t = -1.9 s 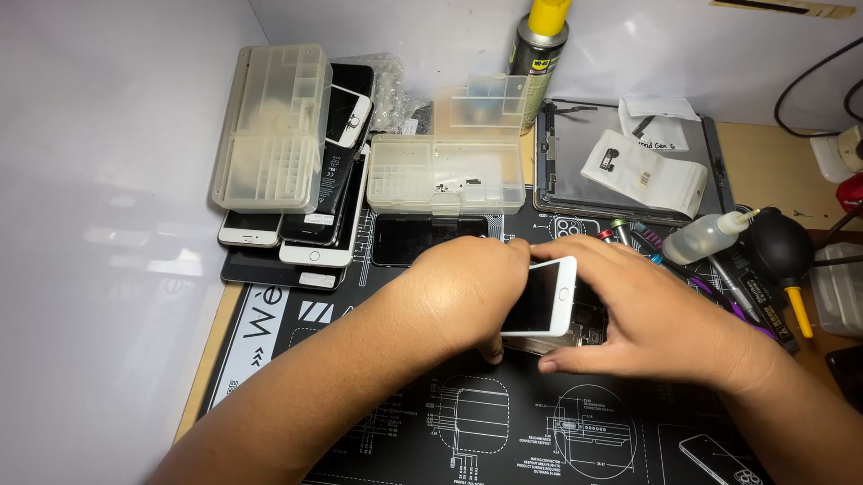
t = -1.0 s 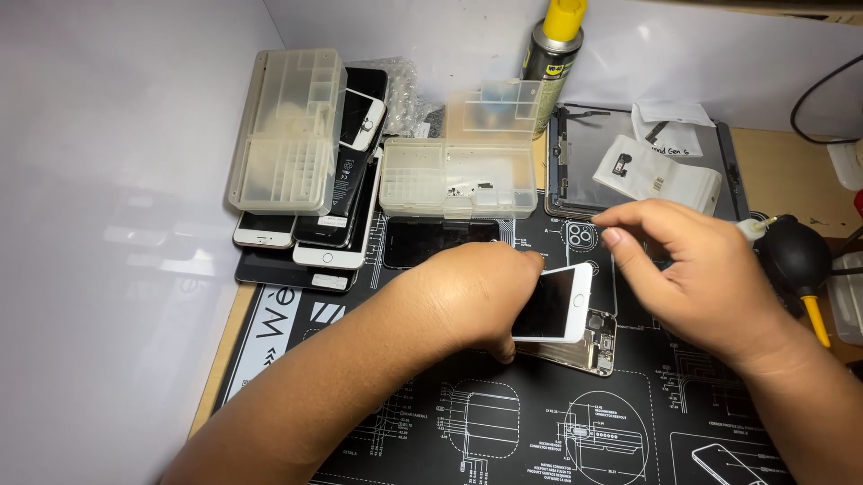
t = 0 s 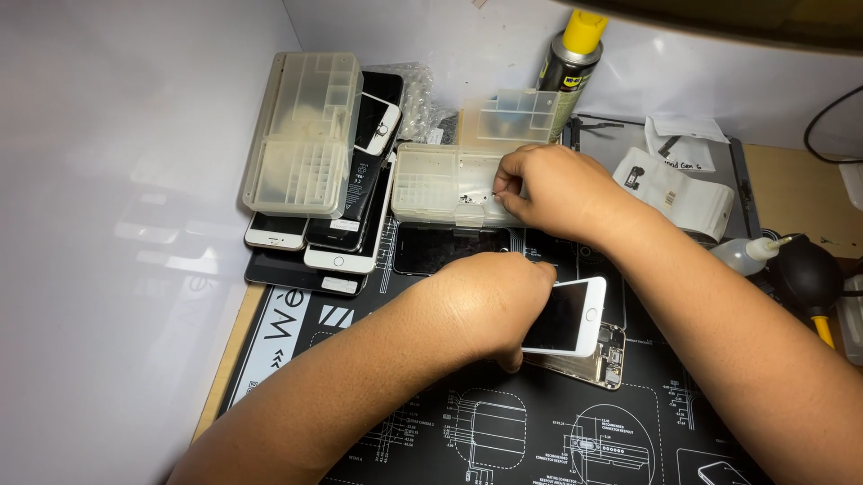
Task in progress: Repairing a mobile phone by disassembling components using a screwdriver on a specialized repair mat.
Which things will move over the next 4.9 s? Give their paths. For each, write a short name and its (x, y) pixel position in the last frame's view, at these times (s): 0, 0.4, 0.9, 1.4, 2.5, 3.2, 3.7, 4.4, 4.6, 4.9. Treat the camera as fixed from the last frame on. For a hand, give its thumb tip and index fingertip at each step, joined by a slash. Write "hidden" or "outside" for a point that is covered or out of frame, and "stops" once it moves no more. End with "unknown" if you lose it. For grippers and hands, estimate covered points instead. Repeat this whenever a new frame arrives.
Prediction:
silver screwdriver with red cap: hidden hidden hidden hidden hidden (620, 251) (612, 187) (611, 191) (623, 210) (598, 230)
right hand: (508, 201)/(510, 198) (510, 187)/(515, 194) (592, 260)/(605, 276) (600, 321)/(620, 330) (612, 288)/(626, 305) (629, 260)/(641, 261) (592, 191)/(600, 178) (597, 193)/(602, 182) (605, 210)/(610, 204) (586, 235)/(584, 225)

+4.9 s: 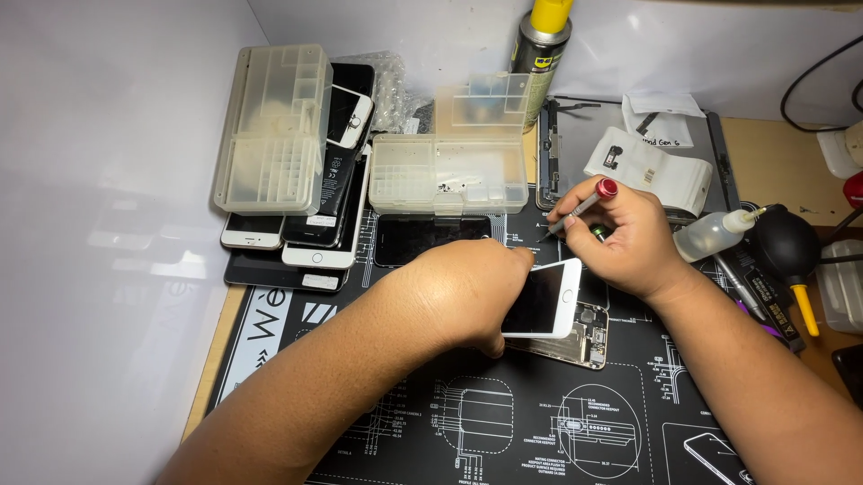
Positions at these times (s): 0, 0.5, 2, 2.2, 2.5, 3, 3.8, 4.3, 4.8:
silver screwdriver with red cap: (576, 213) (566, 224) (594, 192) (594, 193) (592, 196) (592, 196) (588, 193) stops
right hand: (566, 218)/(562, 209) (557, 234)/(551, 231) (576, 212)/(637, 146) (573, 213)/(613, 147) (572, 206)/(610, 149) (574, 204)/(612, 147) (574, 207)/(605, 144) (578, 200)/(608, 137) (579, 203)/(608, 133)

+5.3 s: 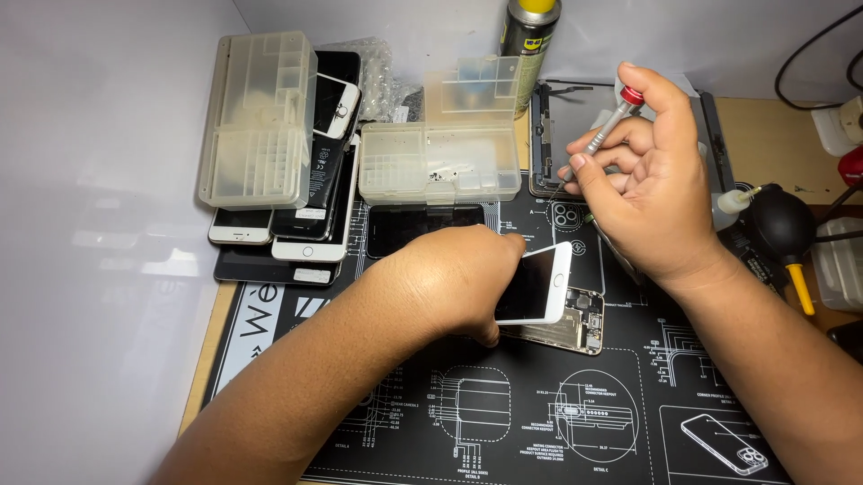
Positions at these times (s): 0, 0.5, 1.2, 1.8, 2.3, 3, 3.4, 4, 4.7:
silver screwdriver with red cap: (593, 145) (633, 239) (607, 267) (603, 270) (602, 270) (601, 273) stops
right hand: (579, 162)/(626, 76) (618, 243)/(687, 192) (589, 275)/(633, 217) (584, 281)/(623, 224) (583, 282)/(620, 227) (581, 283)/(618, 230) (580, 287)/(614, 237) (583, 288)/(613, 232) (586, 287)/(611, 231)

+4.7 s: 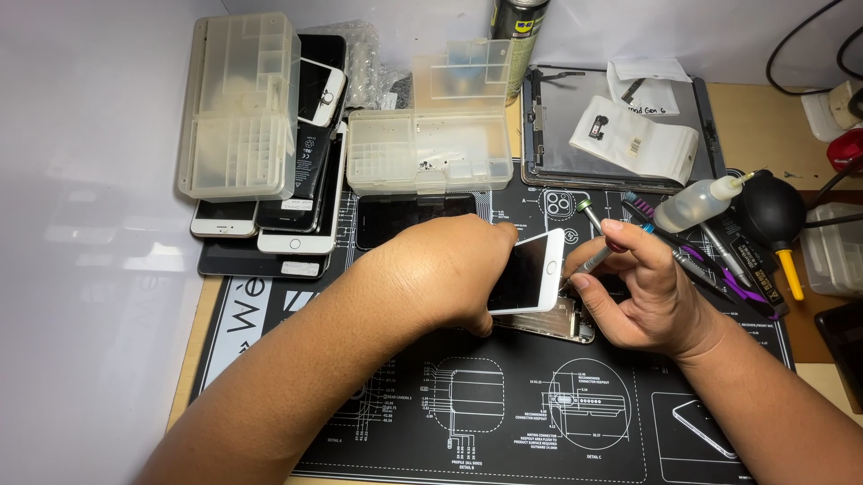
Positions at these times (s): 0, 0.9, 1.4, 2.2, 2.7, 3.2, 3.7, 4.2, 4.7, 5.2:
right hand: (579, 276)/(604, 219) (577, 284)/(588, 240) (575, 280)/(578, 234) (570, 277)/(586, 236) (568, 286)/(585, 238) (574, 278)/(582, 232) (587, 281)/(601, 253) (582, 278)/(604, 236) (577, 284)/(586, 232) (574, 280)/(591, 237)

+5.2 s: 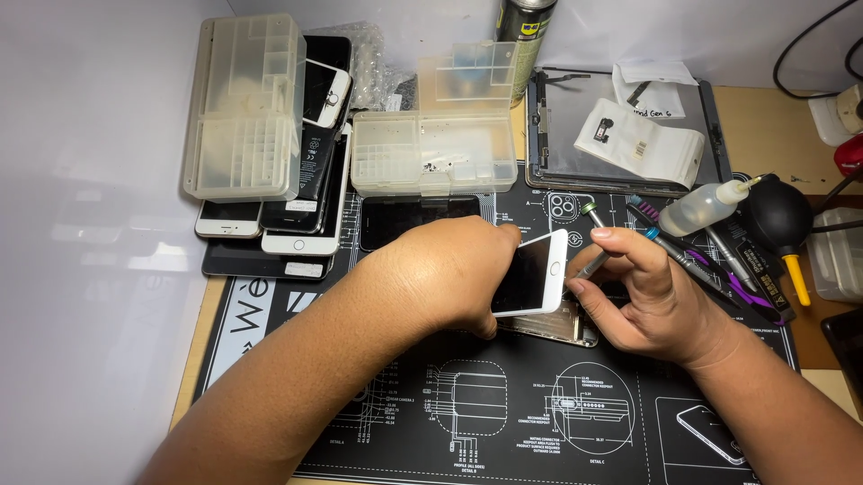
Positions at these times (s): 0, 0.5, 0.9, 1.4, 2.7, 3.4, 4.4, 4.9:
silver screwdriver with red cap: (588, 268) (589, 269) (586, 269) (585, 269) (597, 203) stops
left hand: (485, 338)/(497, 266) (484, 336)/(496, 266) (485, 338)/(498, 266) (485, 338)/(498, 266) (486, 343)/(495, 263) (486, 337)/(492, 245) stops
right hand: (578, 283)/(596, 241) (590, 285)/(600, 238) (585, 287)/(594, 235) (583, 287)/(593, 238) (584, 223)/(635, 176) (580, 214)/(631, 166) (586, 210)/(642, 155) (582, 216)/(636, 157)

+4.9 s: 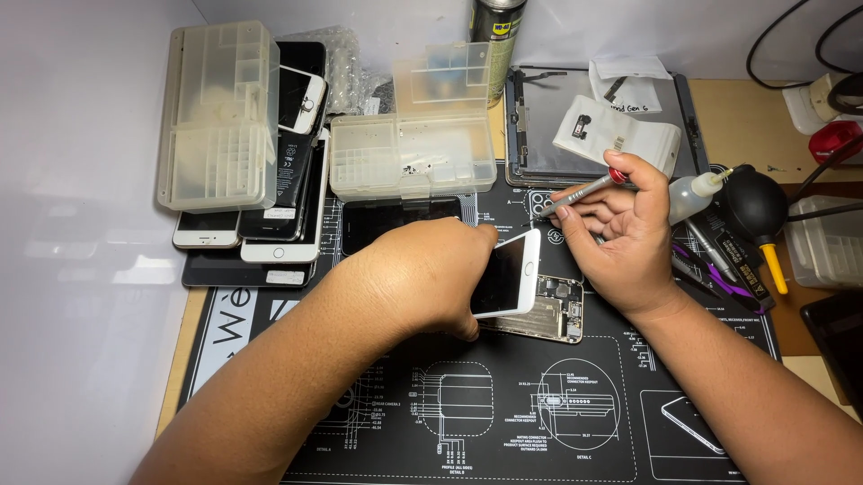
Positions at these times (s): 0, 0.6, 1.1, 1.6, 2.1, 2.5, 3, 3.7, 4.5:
white iPhone with loose screen: (499, 278) (498, 276) (499, 277) (500, 277) (499, 277) (499, 277) (502, 277) (526, 290) (529, 301)
silver screwdriver with red cap: (574, 197) (599, 243) (576, 252) (575, 252) (565, 261) (564, 262) (569, 256) (574, 225) (546, 230)
left hand: (469, 335)/(476, 243) (466, 334)/(476, 246) (467, 334)/(474, 245) (467, 334)/(474, 245) (467, 335)/(474, 246) (467, 334)/(473, 247) (468, 333)/(476, 249) (474, 308)/(485, 258) (488, 286)/(491, 285)
right hand: (562, 212)/(612, 152) (579, 261)/(634, 204) (567, 266)/(600, 213) (565, 264)/(592, 211) (551, 263)/(569, 232) (548, 264)/(564, 231) (559, 263)/(571, 226) (562, 225)/(568, 206) (553, 232)/(552, 224)

